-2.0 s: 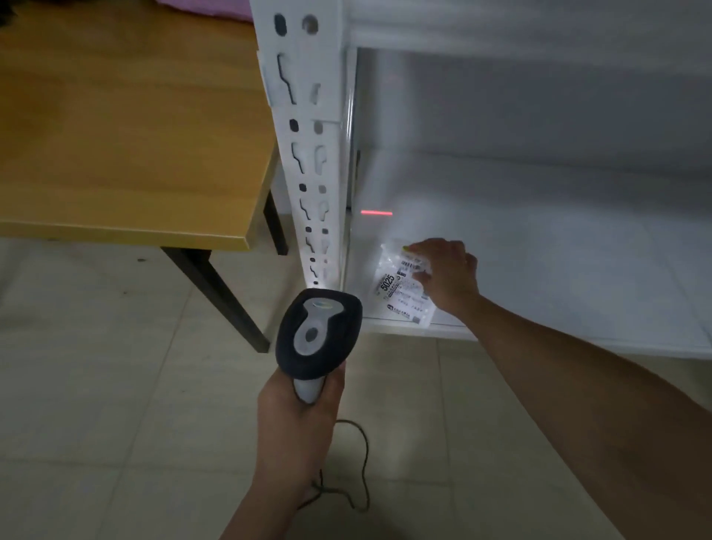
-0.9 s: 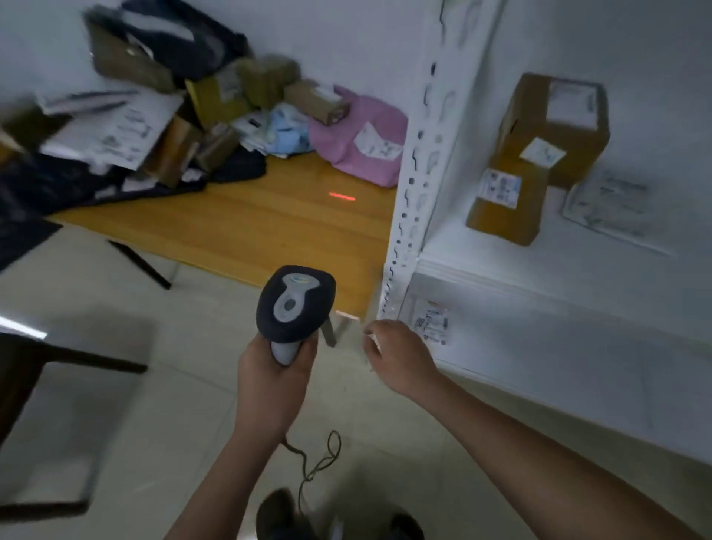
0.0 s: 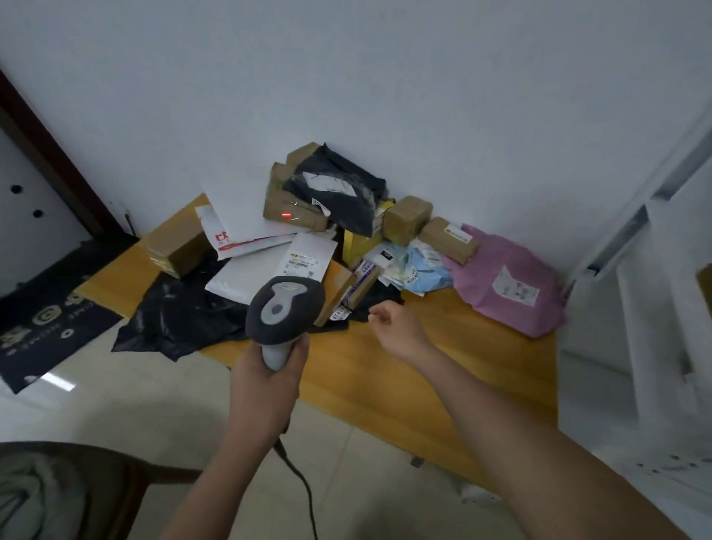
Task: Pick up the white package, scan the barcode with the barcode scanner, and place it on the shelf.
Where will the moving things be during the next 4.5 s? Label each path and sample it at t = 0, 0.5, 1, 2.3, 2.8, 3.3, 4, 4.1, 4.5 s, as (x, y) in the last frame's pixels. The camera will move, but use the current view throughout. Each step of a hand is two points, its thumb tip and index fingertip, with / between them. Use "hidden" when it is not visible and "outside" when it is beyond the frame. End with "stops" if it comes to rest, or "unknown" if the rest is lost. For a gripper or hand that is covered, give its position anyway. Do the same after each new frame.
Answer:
black and grey barcode scanner: (284, 312) (252, 279) (324, 259) (467, 367) (499, 427) (558, 511) outside outside outside
long white package labelled 3010: (305, 263) (304, 273) (378, 311) (487, 331) (472, 360) outside outside outside (601, 488)
left hand: (301, 332)/(291, 367) (265, 292)/(262, 319) (336, 274)/(328, 294) (473, 397)/(457, 433) (515, 464)/(494, 502) outside outside outside outside
right hand: (372, 313)/(370, 309) (301, 288)/(310, 292) (403, 316)/(392, 314) (500, 384)/(507, 342) (500, 422)/(494, 378) outside outside outside (628, 533)/(637, 501)

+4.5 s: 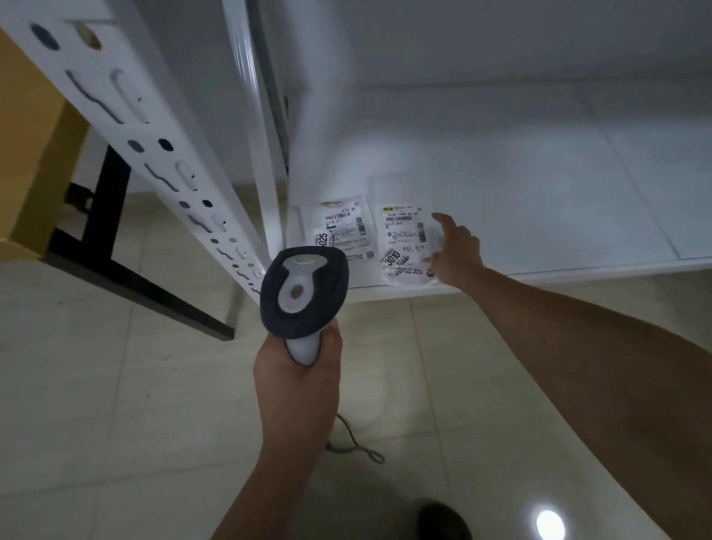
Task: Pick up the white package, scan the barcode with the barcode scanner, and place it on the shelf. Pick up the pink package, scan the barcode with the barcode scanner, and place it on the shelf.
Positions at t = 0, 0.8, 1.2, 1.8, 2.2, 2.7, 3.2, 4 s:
right hand: (433, 259)/(436, 214) (46, 304)/(40, 138) unknown

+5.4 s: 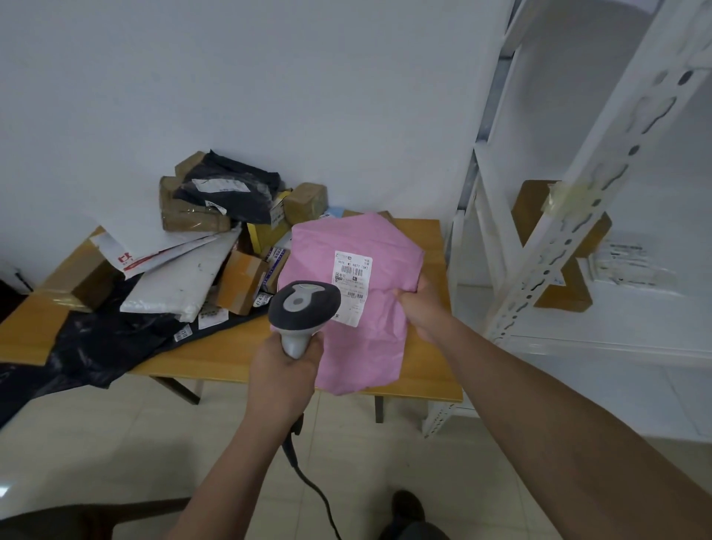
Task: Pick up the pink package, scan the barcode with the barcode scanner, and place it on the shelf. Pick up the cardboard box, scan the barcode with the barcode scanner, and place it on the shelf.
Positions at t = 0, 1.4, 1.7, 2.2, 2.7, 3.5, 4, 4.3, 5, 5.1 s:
black and grey barcode scanner: (303, 308) (618, 403) (613, 404) (563, 396) (539, 388) (552, 407) (381, 383) (223, 333) (197, 222) (213, 213)
pink plastic mailer package: (354, 301) (621, 473) (638, 441) (564, 395) (552, 391) (564, 372) stops
flat brown cardboard box: (354, 214) (354, 214) (354, 214) (354, 214) (354, 214) (354, 214) (354, 214) (354, 214) (360, 229) (362, 232)
left hand: (314, 334)/(308, 363) (631, 426)/(636, 460) (630, 421)/(633, 446) (574, 408)/(572, 424) (548, 398)/(549, 411) (570, 421)/(578, 446) (404, 397)/(409, 430) (243, 348)/(240, 381) (211, 235)/(208, 253) (225, 225)/(221, 241)
right hand: (398, 292)/(397, 270) outside outside/(704, 413) (620, 384)/(615, 372) (556, 394)/(556, 384) (545, 405)/(532, 393) (411, 365)/(398, 343) (339, 308)/(336, 290) (332, 229)/(361, 228) (338, 225)/(370, 232)

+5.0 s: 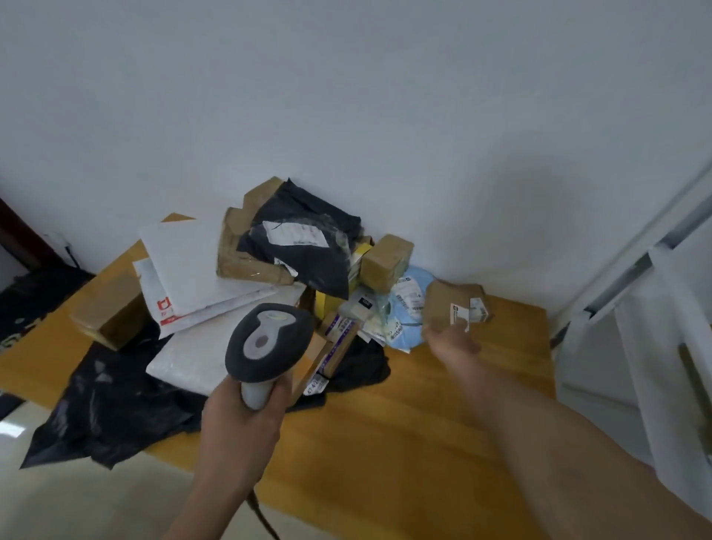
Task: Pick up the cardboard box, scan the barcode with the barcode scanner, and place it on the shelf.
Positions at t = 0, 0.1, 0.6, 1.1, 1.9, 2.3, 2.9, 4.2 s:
black and grey barcode scanner: (268, 345) (290, 320) (355, 300) (394, 348) (467, 510) (427, 452) (463, 479) outside
flat brown cardboard box: (447, 308) (446, 308) (442, 310) (463, 341) (537, 408) (492, 456) (501, 419) (501, 370)
left hand: (285, 370)/(276, 403) (304, 342)/(295, 369) (363, 319)/(355, 340) (401, 378)/(389, 403) outside (475, 496)/(442, 475) (489, 534)/(475, 535) outside
right hand: (425, 322)/(460, 323) (430, 313)/(467, 326) (440, 323)/(445, 326) (486, 368)/(491, 340) (561, 493)/(588, 504) (570, 520)/(583, 510) (587, 483)/(588, 447) (561, 459)/(570, 412)

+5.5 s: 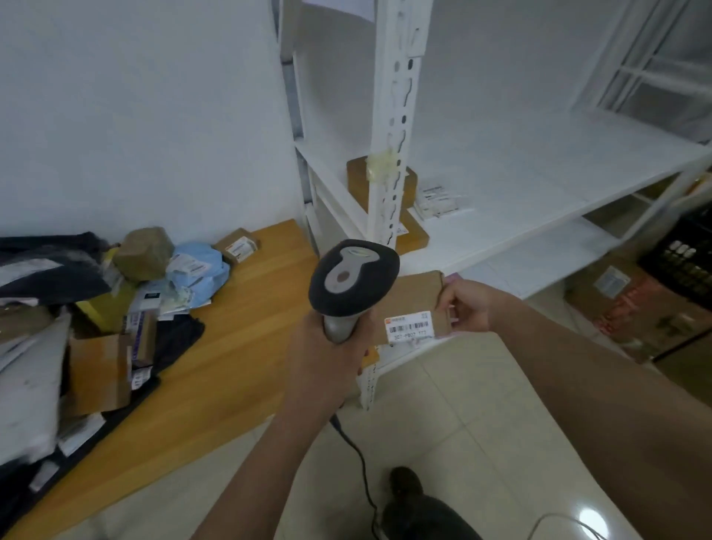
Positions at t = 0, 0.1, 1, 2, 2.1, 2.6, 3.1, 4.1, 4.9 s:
black and grey barcode scanner: (353, 279) (395, 274) (468, 220) (454, 234) (451, 239) (436, 233) (416, 235) (70, 378) outside
flat brown cardboard box: (408, 308) (447, 300) (459, 233) (442, 273) (439, 265) (411, 236) (400, 244) stops
left hand: (369, 308)/(364, 335) (407, 304)/(400, 325) (481, 233)/(490, 247) (468, 250)/(475, 267) (464, 255)/(475, 271) (451, 245)/(461, 260) (433, 247)/(442, 260) (110, 383)/(121, 400) (8, 360)/(17, 373)
right hand: (441, 315)/(431, 297) (484, 312)/(478, 298) (481, 233)/(482, 236) (464, 278)/(458, 280) (454, 275)/(452, 277) (428, 247)/(427, 249) (427, 249)/(428, 249) (223, 331)/(233, 305) (104, 349)/(103, 337)

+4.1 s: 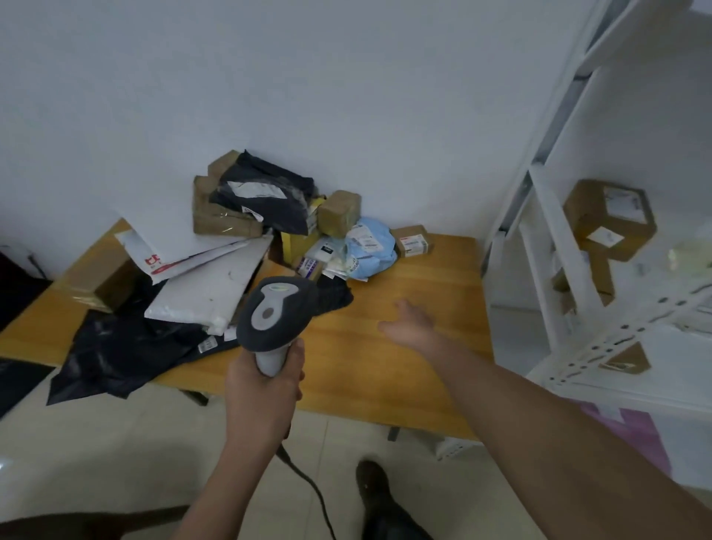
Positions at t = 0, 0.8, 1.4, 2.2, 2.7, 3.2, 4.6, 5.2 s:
black and grey barcode scanner: (275, 316) (221, 248) (245, 293) (332, 354) (389, 389) (367, 408) (440, 424) (574, 488)
cardboard box with orange tape: (273, 272) (270, 293) (330, 295) (416, 305) (425, 328) (410, 329) (436, 338) (484, 375)
left hand: (296, 338)/(296, 358) (236, 260)/(236, 274) (261, 316)/(261, 335) (354, 389)/(347, 406) (400, 425)/(387, 478) (385, 449)/(366, 501) (457, 469)/(438, 524) (599, 530)/outside
right hand: (378, 325)/(394, 304) (282, 278)/(285, 267) (345, 318)/(344, 275) (446, 318)/(442, 308) (454, 337)/(454, 321) (437, 337)/(443, 325) (463, 348)/(463, 330) (514, 383)/(510, 363)

